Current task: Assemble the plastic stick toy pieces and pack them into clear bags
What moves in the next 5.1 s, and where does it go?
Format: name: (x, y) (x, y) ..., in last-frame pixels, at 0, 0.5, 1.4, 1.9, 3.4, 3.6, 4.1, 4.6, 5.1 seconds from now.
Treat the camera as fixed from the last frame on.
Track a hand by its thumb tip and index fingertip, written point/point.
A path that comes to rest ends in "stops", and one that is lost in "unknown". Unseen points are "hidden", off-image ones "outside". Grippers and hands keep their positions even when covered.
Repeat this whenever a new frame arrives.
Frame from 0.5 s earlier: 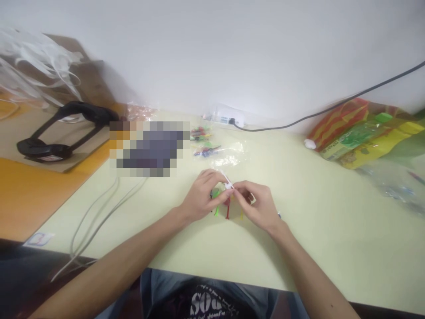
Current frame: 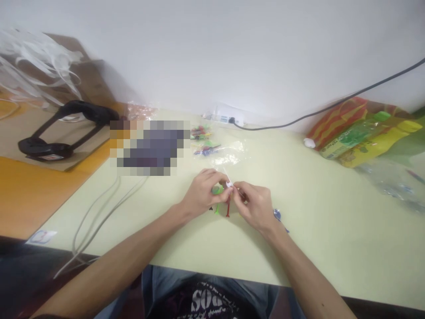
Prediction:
white plastic arrow stick: (230, 182) (257, 170) (260, 209) stops
white round toy piece: (229, 185) (233, 190) (246, 196) hidden hidden hidden hidden hidden hidden
blue plastic arrow stick: (282, 223) (282, 223) (282, 223) (273, 196) (250, 188) (291, 186) (274, 199) (269, 200) hidden
blue round toy piece: (277, 214) (277, 214) (277, 214) (277, 203) (252, 199) (255, 207) (260, 189) (265, 197) hidden
left hand: (230, 188)/(228, 188) (235, 194)/(235, 189) (250, 205)/(251, 195) (255, 209)/(264, 195) (253, 203)/(254, 202) (256, 210)/(256, 208) (265, 200)/(262, 191) (268, 209)/(265, 200) (208, 161)/(212, 161)
right hand: (235, 190)/(232, 195) (261, 177)/(260, 185) (283, 205)/(277, 202) (271, 205)/(273, 202) (258, 202)/(260, 216) (286, 196)/(288, 211) (272, 209)/(277, 224) (269, 207)/(277, 224) (229, 186)/(231, 189)

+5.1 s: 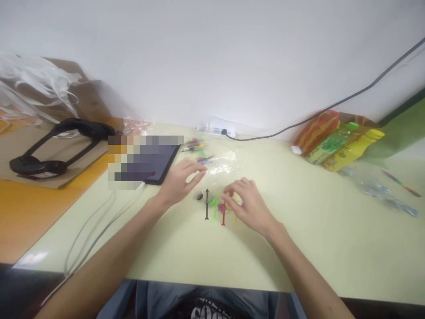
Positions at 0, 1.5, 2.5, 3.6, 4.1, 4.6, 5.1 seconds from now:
black plastic arrow stick: (207, 205) (208, 211) (211, 193) (209, 193) (200, 199) (197, 208) (197, 209)
black round toy piece: (199, 197) (201, 196) (210, 191) (208, 192) (200, 196) (198, 201) (198, 201)
left hand: (203, 173)/(207, 172) (202, 201)/(203, 198) (210, 196)/(211, 188) (208, 197)/(209, 189) (200, 201)/(204, 196) (202, 207)/(207, 197) (213, 210)/(219, 194)
right hand: (224, 195)/(226, 198) (206, 200)/(205, 207) (210, 194)/(213, 194) (211, 192)/(216, 197) (222, 198)/(222, 196) (215, 206)/(216, 206) (214, 201)/(213, 204)

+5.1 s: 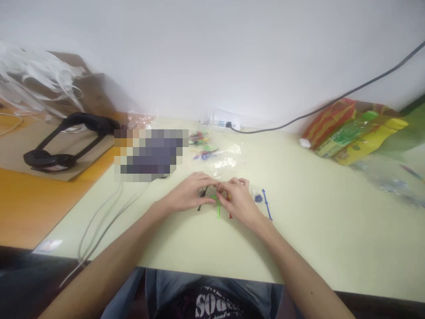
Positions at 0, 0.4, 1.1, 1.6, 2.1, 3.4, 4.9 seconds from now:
green plastic arrow stick: (219, 209) (219, 209) (217, 207) (219, 192) (224, 190) (218, 195) (209, 200)
green round toy piece: (218, 195) (213, 194) (210, 180) (212, 181) (217, 187) (217, 190) (213, 193)
left hand: (217, 203)/(223, 187) (215, 199)/(214, 196) (211, 184)/(207, 185) (213, 184)/(212, 178) (216, 192)/(214, 185) (217, 196)/(217, 188) (215, 200)/(215, 194)
right hand: (218, 194)/(217, 197) (218, 200)/(224, 204) (224, 197)/(222, 203) (220, 193)/(220, 198) (218, 191)/(225, 193) (218, 192)/(223, 192) (227, 208)/(225, 199)

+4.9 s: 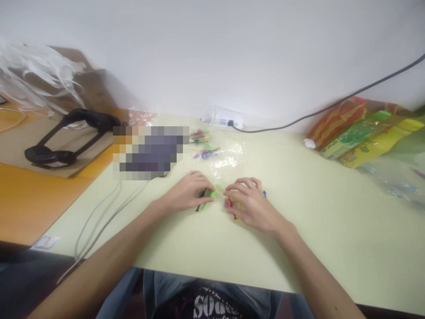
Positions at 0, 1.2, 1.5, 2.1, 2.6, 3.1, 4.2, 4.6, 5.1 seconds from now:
red plastic arrow stick: (234, 216) (234, 216) (234, 216) (234, 216) (230, 207) (229, 204) (225, 198) (229, 197) (228, 201)
red round toy piece: (228, 203) (220, 208) (217, 194) (218, 194) (217, 193) (217, 194) (223, 194) (224, 195) (226, 199)
left hand: (214, 201)/(214, 194) (221, 211)/(226, 202) (220, 205)/(215, 196) (219, 202)/(214, 195) (218, 201)/(213, 195) (219, 202)/(213, 195) (221, 203)/(224, 195) (222, 203)/(226, 194) (224, 205)/(227, 198)
right hand: (226, 209)/(225, 201) (222, 202)/(228, 205) (226, 207)/(229, 212) (233, 202)/(228, 208) (233, 200)/(228, 205) (235, 200)/(231, 207) (227, 200)/(227, 193) (226, 203)/(232, 201) (226, 205)/(233, 204)

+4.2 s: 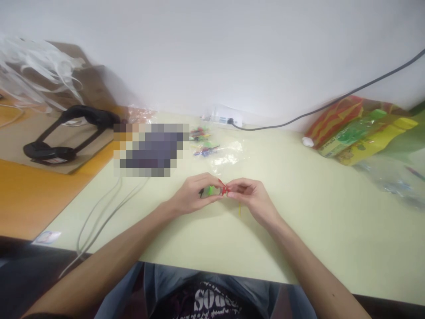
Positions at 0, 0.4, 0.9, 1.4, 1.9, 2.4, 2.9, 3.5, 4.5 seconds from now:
red plastic arrow stick: (226, 190) (231, 188) (230, 192) (228, 192) (229, 195) (227, 197) (221, 191) (216, 196) hidden
left hand: (221, 198)/(225, 190) (222, 198)/(226, 189) (224, 200)/(227, 193) (223, 198)/(225, 190) (226, 202)/(228, 193) (225, 200)/(225, 192) (220, 192)/(221, 187) (216, 197)/(220, 191) (230, 196)/(238, 200)
right hand: (227, 195)/(227, 188) (226, 198)/(232, 196) (227, 200)/(233, 199) (228, 195)/(230, 195) (228, 198)/(233, 198) (225, 197)/(232, 196) (255, 178)/(254, 184) (234, 195)/(232, 190) (240, 200)/(242, 196)

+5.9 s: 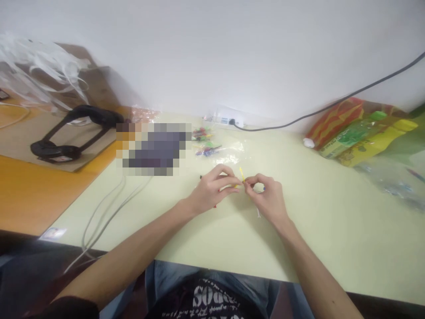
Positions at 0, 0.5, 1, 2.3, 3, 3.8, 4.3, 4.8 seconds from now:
yellow plastic arrow stick: (242, 176) (245, 183) (245, 185) (244, 192) (245, 193) (227, 197) (222, 198) hidden
yellow round toy piece: (236, 186) (237, 188) (243, 186) (243, 189) (243, 191) (230, 190) (224, 189) hidden
left hand: (238, 190)/(243, 186) (243, 199)/(238, 188) (241, 193)/(245, 185) (242, 193)/(244, 185) (243, 196)/(243, 188) (229, 194)/(232, 191) (227, 197)/(228, 193) (237, 202)/(246, 203)
right hand: (247, 184)/(247, 188) (242, 188)/(245, 185) (245, 186)/(246, 186) (245, 192)/(250, 193) (244, 192)/(248, 192) (263, 177)/(264, 181) (250, 197)/(248, 195) (236, 205)/(241, 195)

